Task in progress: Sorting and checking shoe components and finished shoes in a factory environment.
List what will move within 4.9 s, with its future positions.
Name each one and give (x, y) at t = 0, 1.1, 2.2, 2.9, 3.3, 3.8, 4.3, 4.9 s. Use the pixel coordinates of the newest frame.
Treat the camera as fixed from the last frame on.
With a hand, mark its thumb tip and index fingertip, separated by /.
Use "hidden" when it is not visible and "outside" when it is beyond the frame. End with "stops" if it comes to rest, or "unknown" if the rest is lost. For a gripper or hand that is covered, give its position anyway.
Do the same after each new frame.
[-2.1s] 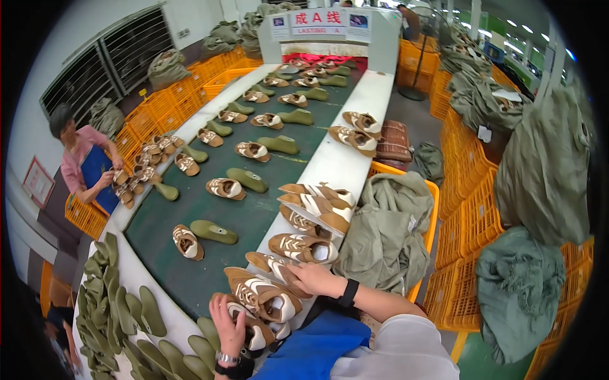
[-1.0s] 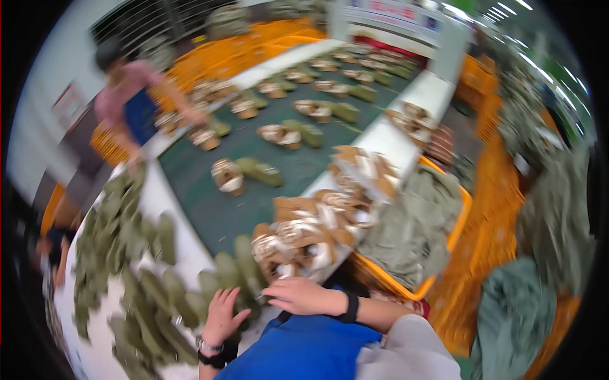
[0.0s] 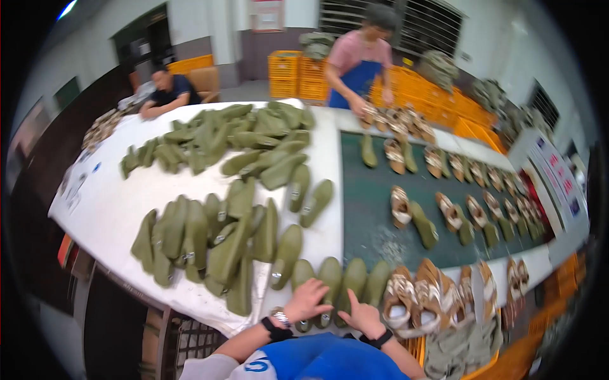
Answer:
brown and white sneaker: (398, 299) (398, 299) (434, 270) (402, 311) (400, 320) (405, 327) (418, 319) (406, 309)
green shoe last: (353, 285) (382, 226) (395, 225) stops
left hand: (330, 307)/(327, 287) (335, 311)/(331, 291) (333, 302)/(335, 280) (388, 309)/(404, 300) (394, 313)/(401, 305) (397, 326)/(403, 328) (406, 319)/(423, 298) (398, 312)/(407, 299)
right hand: (339, 314)/(352, 289) (384, 247)/(382, 241) (436, 281)/(444, 265) (404, 320)/(417, 303) (403, 328)/(419, 315) (406, 333)/(413, 326) (418, 335)/(426, 323) (407, 330)/(406, 323)

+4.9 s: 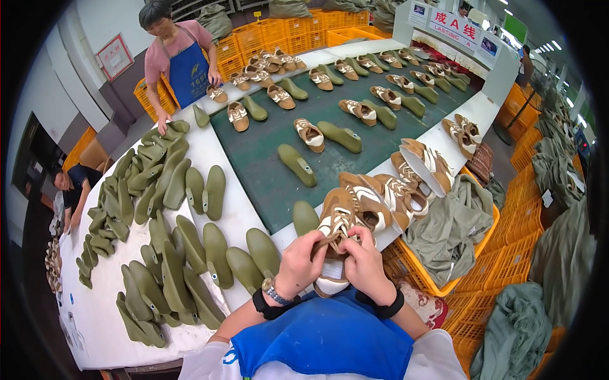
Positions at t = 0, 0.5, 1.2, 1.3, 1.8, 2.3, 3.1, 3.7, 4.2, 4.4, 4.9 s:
brown and white sneaker: (334, 237) (325, 230) (281, 174) (280, 165) (272, 155) (270, 148) stops
stool with floral cushion: (423, 309) (423, 309) hidden hidden hidden hidden (400, 330) (399, 320) (400, 325) (398, 320) (399, 340)
left hand: (325, 246)/(319, 230) (310, 237)/(311, 221) (259, 261)/(247, 249) (265, 271)/(253, 261) (273, 275)/(260, 273) (263, 273)/(255, 267) (349, 338)/(354, 330) (355, 293)/(356, 289) (346, 316)/(345, 314) (339, 321)/(339, 318) (332, 319)/(333, 317)
right hand: (353, 256)/(344, 251) (346, 247)/(350, 227) (315, 207)/(312, 194) (303, 179)/(301, 166) (280, 163)/(278, 157) (311, 155)/(302, 149) (407, 352)/(417, 350) (411, 363)/(417, 363) (410, 369)/(419, 369) (410, 367)/(419, 366) outside

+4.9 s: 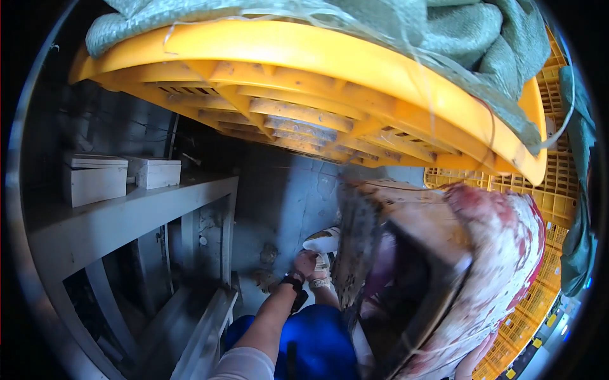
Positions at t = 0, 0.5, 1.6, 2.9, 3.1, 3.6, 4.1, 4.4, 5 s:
right hand: (488, 336)/(496, 324) (495, 345)/(502, 335) unknown

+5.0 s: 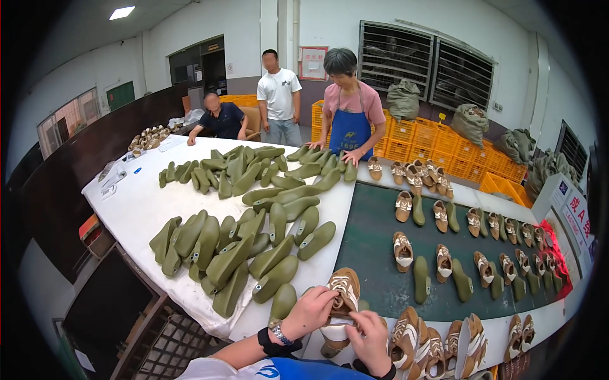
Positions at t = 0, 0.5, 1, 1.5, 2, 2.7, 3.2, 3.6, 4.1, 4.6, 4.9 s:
brown and white sneaker: (341, 306) (369, 282) (307, 326) (306, 328) (306, 325) (294, 342) (305, 340) (305, 341) (311, 320) (365, 285) (370, 242)
left hand: (333, 301)/(337, 293) (335, 309)/(339, 307) (326, 338)/(336, 329) (324, 348)/(335, 342) (313, 354)/(325, 351) (340, 333)/(344, 333) (335, 327)/(340, 328) (332, 327)/(339, 326) (322, 320)/(330, 312) (305, 323)/(305, 308) (305, 325)/(307, 315)
right hand: (349, 325)/(356, 312) (398, 328)/(375, 304) (369, 334)/(340, 315) (368, 332)/(336, 315) (365, 334)/(337, 314) (355, 341)/(327, 320) (356, 333)/(330, 315) (355, 334)/(327, 314) (365, 328)/(342, 310) (360, 302)/(364, 292) (365, 254)/(367, 249)

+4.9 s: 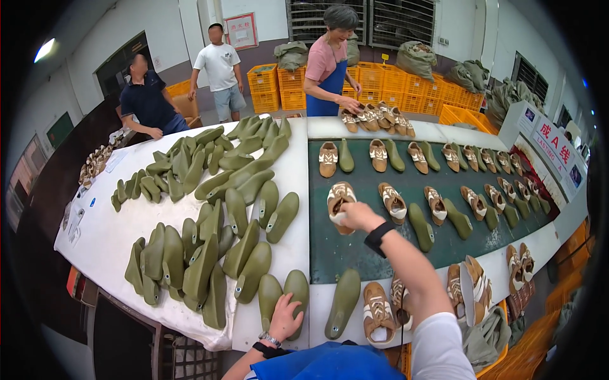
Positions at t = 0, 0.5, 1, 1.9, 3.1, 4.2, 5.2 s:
brown and white sneaker: (342, 206) (330, 219) (334, 224) stops
green shoe last: (343, 303) (343, 303) (344, 297) (364, 235) (360, 244) stops
green shoe last: (296, 296) (296, 296) (296, 296) (296, 296) (296, 296) (311, 285) (316, 284)
green shoe last: (269, 299) (269, 299) (269, 299) (269, 299) (269, 299) (288, 298) (292, 294)
green shoe last: (241, 249) (241, 249) (241, 249) (241, 249) (241, 249) (241, 249) (251, 262)
left hand: (301, 314)/(299, 304) (299, 319)/(298, 309) (298, 314)/(296, 304) (297, 314)/(296, 305) (295, 319)/(293, 304) (275, 288)/(270, 273) (254, 285)/(241, 265)
right hand: (339, 221)/(340, 214) (331, 240)/(330, 233) (323, 326)/(331, 314) (367, 242)/(365, 236) (310, 341)/(301, 332) (293, 310)/(300, 295) (298, 304)/(306, 292)

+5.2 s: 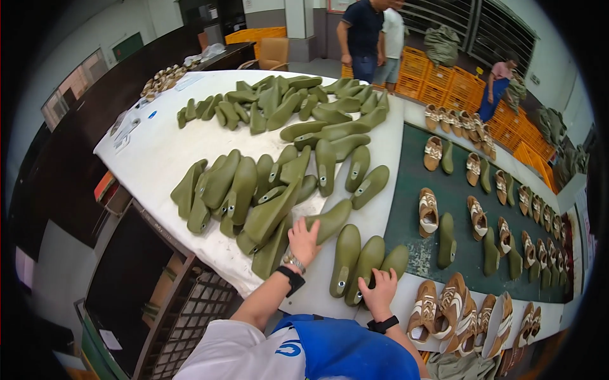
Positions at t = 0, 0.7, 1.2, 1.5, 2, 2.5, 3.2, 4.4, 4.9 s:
green shoe last: (392, 266) (391, 263) (392, 263) (393, 262) (395, 262) (398, 263) (399, 260) (407, 225) (405, 223)
green shoe last: (328, 221) (328, 242) stops
green shoe last: (271, 250) (271, 250) (313, 226) (306, 237) (308, 249) stops
green shoe last: (272, 213) (277, 203) (284, 251) (278, 243) (289, 232) stops
green shoe last: hidden hidden (256, 232) (256, 232) (256, 232) (271, 225) (271, 228) (271, 234) (271, 234)
left hand: (320, 246)/(317, 221) (280, 220)/(262, 200) (307, 253)/(304, 230) (293, 260)/(286, 241) (284, 251)/(276, 238) (261, 251)/(259, 217) (277, 248)/(261, 230) (308, 267)/(302, 246) (302, 263)/(298, 242)
right hand: (361, 280)/(374, 271) (363, 275)/(374, 266) (364, 272)/(375, 264) (366, 272)/(378, 265) (367, 272)/(379, 264) (369, 272)/(381, 264) (370, 273)/(378, 265) (409, 235)/(423, 227) (390, 256)/(395, 242)

